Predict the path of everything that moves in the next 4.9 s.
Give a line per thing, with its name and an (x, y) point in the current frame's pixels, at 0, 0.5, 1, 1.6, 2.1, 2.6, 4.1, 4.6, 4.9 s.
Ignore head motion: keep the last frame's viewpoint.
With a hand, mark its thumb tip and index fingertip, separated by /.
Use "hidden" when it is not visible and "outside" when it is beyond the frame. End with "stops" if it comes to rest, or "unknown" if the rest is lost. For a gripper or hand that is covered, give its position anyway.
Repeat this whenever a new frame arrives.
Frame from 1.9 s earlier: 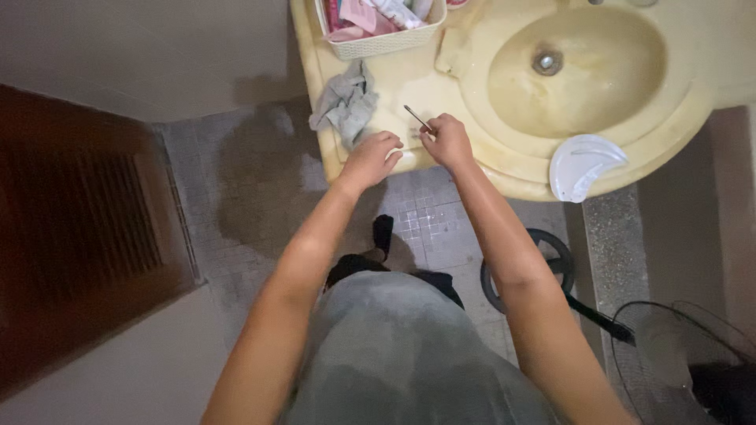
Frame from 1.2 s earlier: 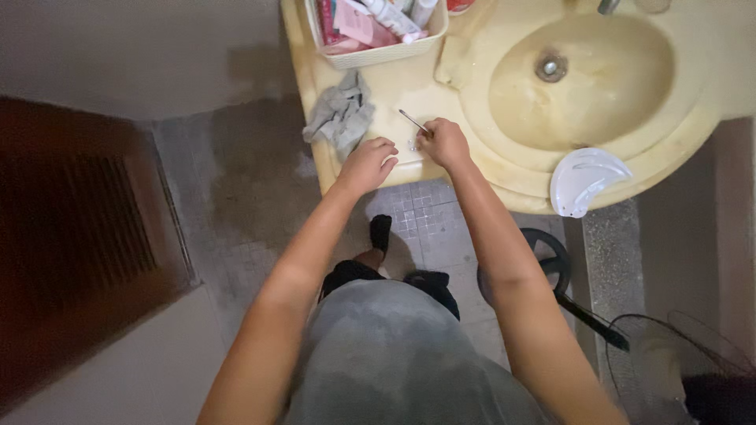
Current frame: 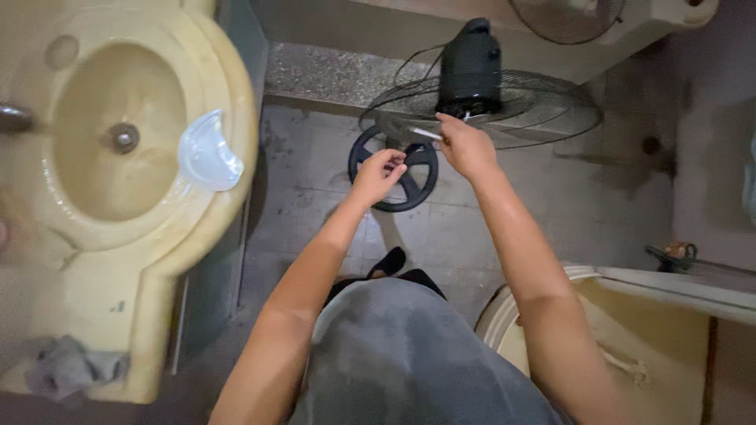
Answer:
yellow-handled screwdriver: (432, 136) (481, 129) (506, 124) (493, 126) (474, 124) (473, 121) (482, 146) (459, 146) (459, 146)
metal fan blade: (399, 125) (399, 125) (430, 115) (436, 118) (426, 121) (421, 122) (419, 115) stops
left hand: (404, 167)/(402, 156) (435, 149)/(433, 140) (446, 126)/(445, 121) (448, 122)/(450, 116) (445, 119)/(447, 118) (446, 118)/(448, 114) (448, 113)/(446, 107) (448, 112)/(446, 104) (450, 110)/(449, 101)
right hand: (443, 140)/(445, 134) (491, 135)/(491, 128) (494, 126)/(494, 116) (473, 123)/(474, 125) (456, 121)/(457, 120) (457, 109)/(460, 106) (477, 141)/(479, 140) (453, 156)/(460, 135) (453, 151)/(460, 131)

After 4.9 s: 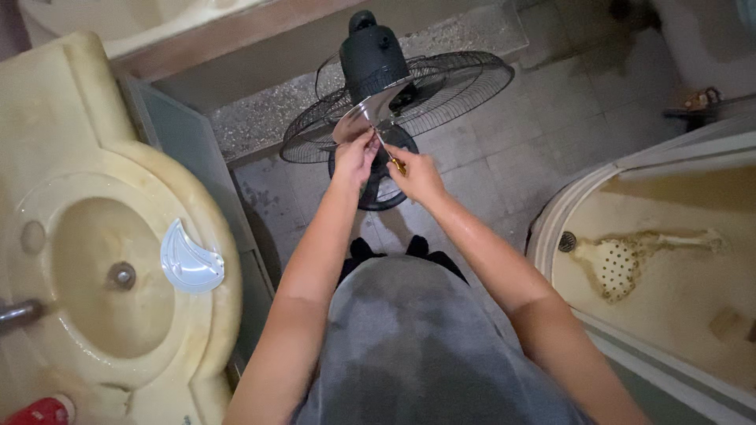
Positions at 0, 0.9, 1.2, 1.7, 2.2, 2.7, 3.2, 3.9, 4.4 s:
metal fan blade: (366, 114) (368, 107) (369, 105) (372, 104) (375, 104) (373, 105) (372, 106) (375, 109) (381, 105)
left hand: (372, 125)/(368, 116) (370, 123)/(363, 111) (372, 119)/(361, 108) (375, 120)/(371, 112) (376, 117)/(357, 100) (376, 118)/(367, 109) (372, 121)/(371, 116) (373, 124)/(373, 119) (375, 122)/(377, 119)
right hand: (389, 165)/(387, 145) (393, 150)/(390, 154) (391, 149)/(387, 155) (390, 155)/(397, 153) (397, 151)/(403, 153) (399, 159)/(400, 151) (391, 154)/(389, 148) (390, 162)/(398, 164) (399, 154)/(387, 170)

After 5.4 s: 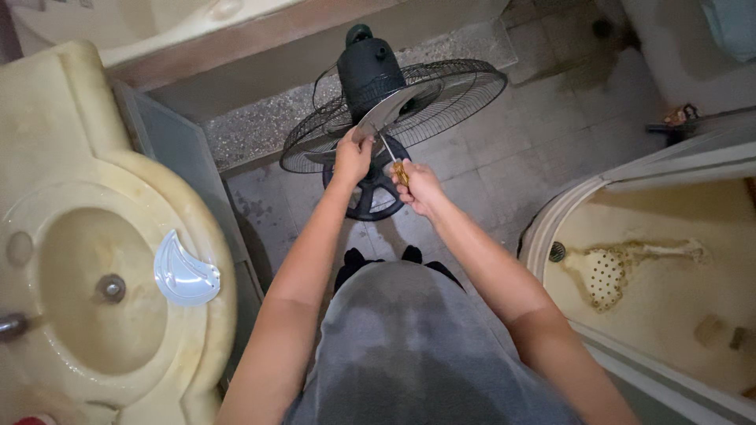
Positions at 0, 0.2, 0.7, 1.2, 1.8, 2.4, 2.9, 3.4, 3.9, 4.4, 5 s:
right hand: (403, 160)/(394, 171) (393, 168)/(400, 171) (405, 156)/(396, 168) (395, 158)/(401, 164) (397, 159)/(387, 174) (400, 158)/(393, 172) (393, 168)/(399, 169) (397, 164)/(389, 172) (390, 170)/(396, 173) (392, 166)/(385, 175) (397, 163)/(390, 174)

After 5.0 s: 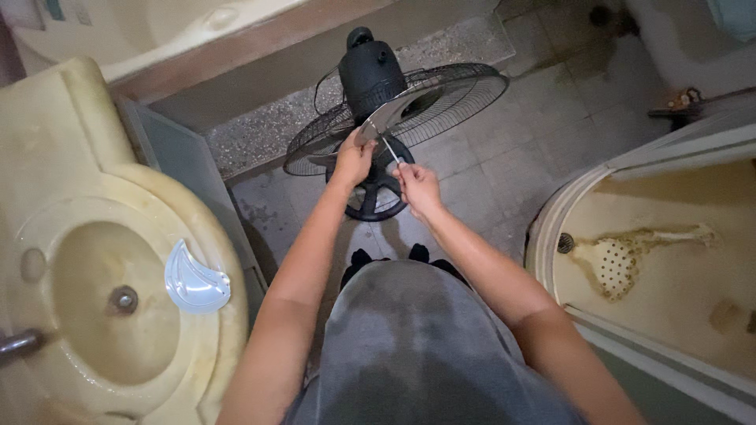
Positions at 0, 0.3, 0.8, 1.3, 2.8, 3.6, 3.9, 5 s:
yellow-handled screwdriver: (397, 161) (393, 164) (396, 160) (396, 155) (401, 153) (386, 157) (374, 173) outside
metal fan blade: (386, 114) (382, 115) (387, 113) (390, 111) (386, 110) (348, 157) stops
left hand: (373, 140)/(369, 124) (370, 139)/(369, 129) (373, 137)/(370, 127) (375, 138)/(373, 130) (374, 134)/(367, 121) (366, 172)/(371, 177) (355, 202)/(355, 201) outside
right hand: (402, 161)/(395, 172) (400, 160)/(389, 175) (401, 159)/(399, 171) (396, 163)/(397, 147) (400, 159)/(402, 157) (387, 162)/(385, 118) (373, 175)/(361, 151) outside

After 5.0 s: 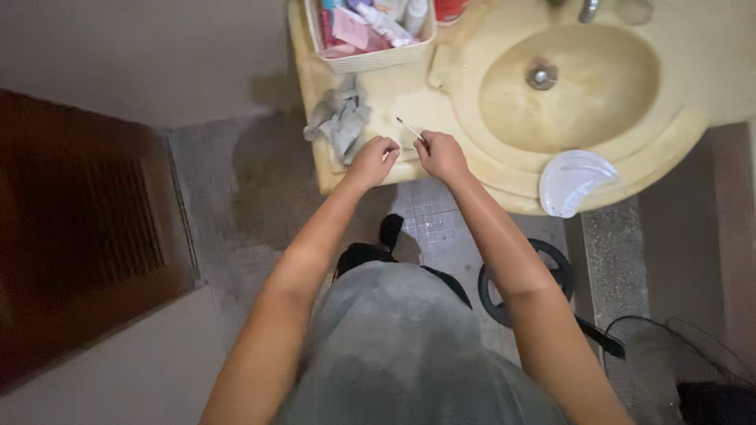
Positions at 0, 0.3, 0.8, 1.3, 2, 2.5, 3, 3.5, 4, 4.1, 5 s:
yellow-handled screwdriver: (416, 135) (402, 130) (425, 126) (554, 220) (662, 417) outside outside outside outside outside outside
metal fan blade: (635, 350) (635, 350) (635, 350) (635, 350) (635, 350) (635, 350) (661, 385) (657, 377) (655, 377) (654, 375) (666, 380)
left hand: (397, 153)/(395, 150) (385, 150)/(384, 149) (407, 146)/(407, 139) (533, 229)/(535, 220) (639, 407)/(641, 400) (649, 416)/(651, 413) outside outside outside/(677, 424) outside/(675, 424) outside
right hand: (415, 144)/(424, 147) (402, 143)/(410, 142) (419, 142)/(423, 143) (535, 224)/(534, 227) (652, 412)/(649, 416) outside outside outside outside outside outside

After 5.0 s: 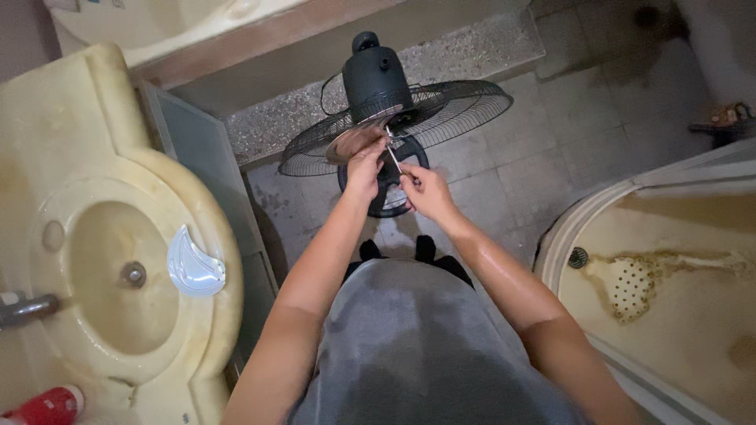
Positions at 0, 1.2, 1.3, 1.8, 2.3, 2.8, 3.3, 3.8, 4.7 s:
yellow-handled screwdriver: (399, 169) (397, 168) (397, 169) (403, 165) (407, 163) (407, 167) (409, 164) (406, 167) (413, 158)
metal fan blade: (359, 137) (356, 135) (357, 134) (364, 131) (371, 127) (371, 130) (373, 128) (374, 127) (383, 122)
left hand: (383, 139)/(386, 135) (380, 135)/(383, 132) (379, 135)/(382, 132) (386, 137)/(391, 133) (391, 138)/(400, 137) (388, 139)/(398, 137) (390, 135)/(400, 134) (385, 135)/(400, 138) (393, 140)/(403, 153)
right hand: (403, 180)/(399, 168) (399, 173)/(396, 167) (402, 173)/(396, 170) (402, 172)/(410, 174) (413, 164)/(404, 175) (403, 175)/(409, 177) (415, 163)/(407, 174) (405, 174)/(412, 178) (414, 167)/(418, 171)

